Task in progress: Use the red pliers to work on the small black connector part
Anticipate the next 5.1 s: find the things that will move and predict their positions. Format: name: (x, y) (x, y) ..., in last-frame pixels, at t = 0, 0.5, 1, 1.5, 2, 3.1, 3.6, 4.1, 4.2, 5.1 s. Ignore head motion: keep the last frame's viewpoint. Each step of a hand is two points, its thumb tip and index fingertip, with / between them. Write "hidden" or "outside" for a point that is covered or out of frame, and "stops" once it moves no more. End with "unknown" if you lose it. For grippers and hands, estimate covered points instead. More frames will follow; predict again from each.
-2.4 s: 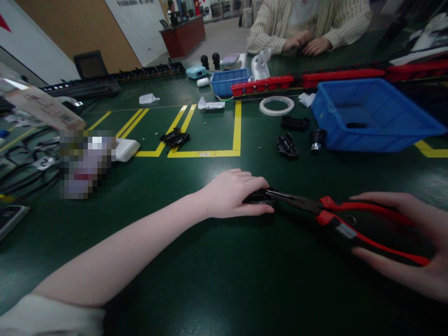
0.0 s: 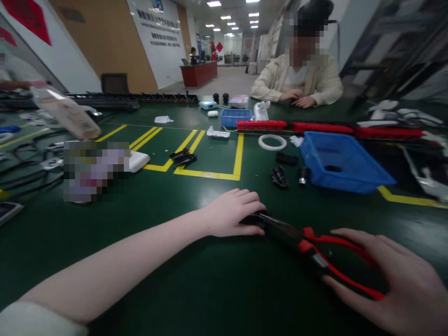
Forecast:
red and black needle-nose pliers: (315, 247) (320, 260) (319, 259) (325, 248) (326, 244) (321, 246) (325, 247) (327, 248) (328, 249) (316, 245)
small black connector part: (255, 221) (260, 229) (257, 228) (255, 221) (256, 222) (255, 223) (257, 223) (259, 225) (259, 224) (261, 214)
left hand: (265, 236)/(267, 213) (272, 247)/(269, 222) (267, 248)/(269, 220) (269, 241)/(261, 220) (268, 239)/(255, 223) (268, 239)/(260, 222) (270, 238)/(270, 219) (272, 244)/(270, 219) (272, 244)/(271, 216) (257, 227)/(268, 201)
right hand: (332, 272)/(332, 238) (341, 291)/(340, 246) (341, 289)/(340, 245) (335, 278)/(335, 238) (338, 275)/(334, 239) (330, 275)/(329, 239) (335, 277)/(333, 238) (339, 274)/(329, 238) (340, 277)/(329, 239) (328, 274)/(325, 236)

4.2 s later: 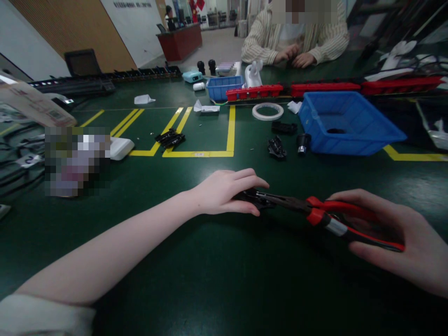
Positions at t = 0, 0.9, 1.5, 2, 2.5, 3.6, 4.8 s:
red and black needle-nose pliers: (326, 214) (313, 211) (307, 217) stops
small black connector part: (253, 198) (255, 188) (255, 193) stops
left hand: (266, 216)/(266, 189) (252, 201)/(263, 173) (258, 221)/(266, 176) (255, 215)/(265, 179) (255, 215)/(265, 179) (259, 219)/(265, 180) (258, 221)/(259, 187)
right hand: (338, 239)/(327, 204) (325, 237)/(323, 202) (322, 242)/(319, 202) (324, 240)/(320, 202) (325, 245)/(324, 204) (323, 237)/(320, 206) (324, 240)/(323, 202)

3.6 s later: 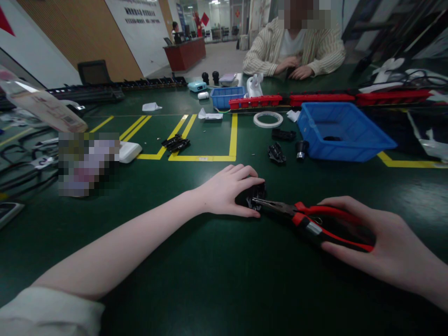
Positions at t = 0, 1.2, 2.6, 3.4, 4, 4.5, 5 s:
left hand: (260, 220)/(266, 183) (259, 221)/(260, 190) stops

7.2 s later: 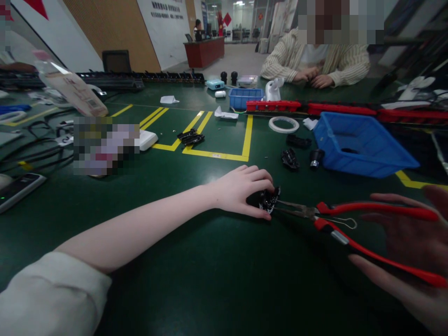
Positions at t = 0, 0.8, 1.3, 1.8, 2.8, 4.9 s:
red and black needle-nose pliers: (335, 220) (345, 222) (357, 231) (356, 238) (388, 262) hidden
small black connector part: (267, 200) (274, 206) (277, 210) (277, 210) (281, 237) (286, 248)
left hand: (270, 221)/(273, 194) (289, 233)/(290, 188) unknown
right hand: (347, 252)/(418, 184) (360, 243)/(375, 192) (374, 258)/(407, 210) (363, 274)/(394, 199) outside/(406, 229) unknown

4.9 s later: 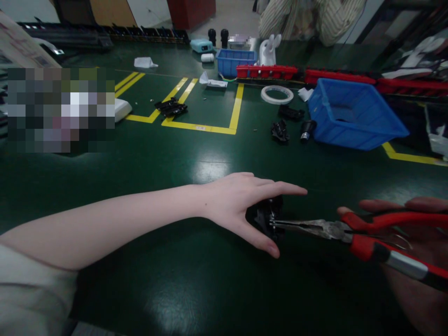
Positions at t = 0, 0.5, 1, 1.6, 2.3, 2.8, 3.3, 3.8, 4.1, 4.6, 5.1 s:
red and black needle-nose pliers: hidden (358, 249) (352, 244) (354, 237) (339, 228) (346, 233) (347, 228) (355, 230) (353, 233) (356, 238) (358, 242)
small black connector part: (267, 217) (262, 224) (262, 227) (262, 219) (261, 219) (259, 221) stops
left hand: (278, 260)/(306, 194) (274, 263)/(279, 213) (267, 269)/(287, 210) (277, 259)/(270, 209) (276, 256)/(269, 209) stops

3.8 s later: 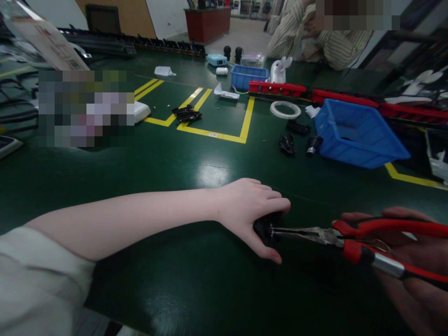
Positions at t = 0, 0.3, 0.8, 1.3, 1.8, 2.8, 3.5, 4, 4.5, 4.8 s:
red and black needle-nose pliers: (360, 243) (358, 246) (360, 251) (363, 254) (359, 249) (353, 243) (360, 257) (354, 244) (359, 249) (355, 243)
right hand: (391, 260)/(386, 215) (390, 266)/(382, 220) (393, 291)/(401, 230) (392, 284)/(401, 229) (391, 273)/(395, 223) (404, 257)/(380, 219) (400, 285)/(402, 235) (391, 250)/(367, 221) (397, 268)/(394, 224) (399, 249)/(374, 214)

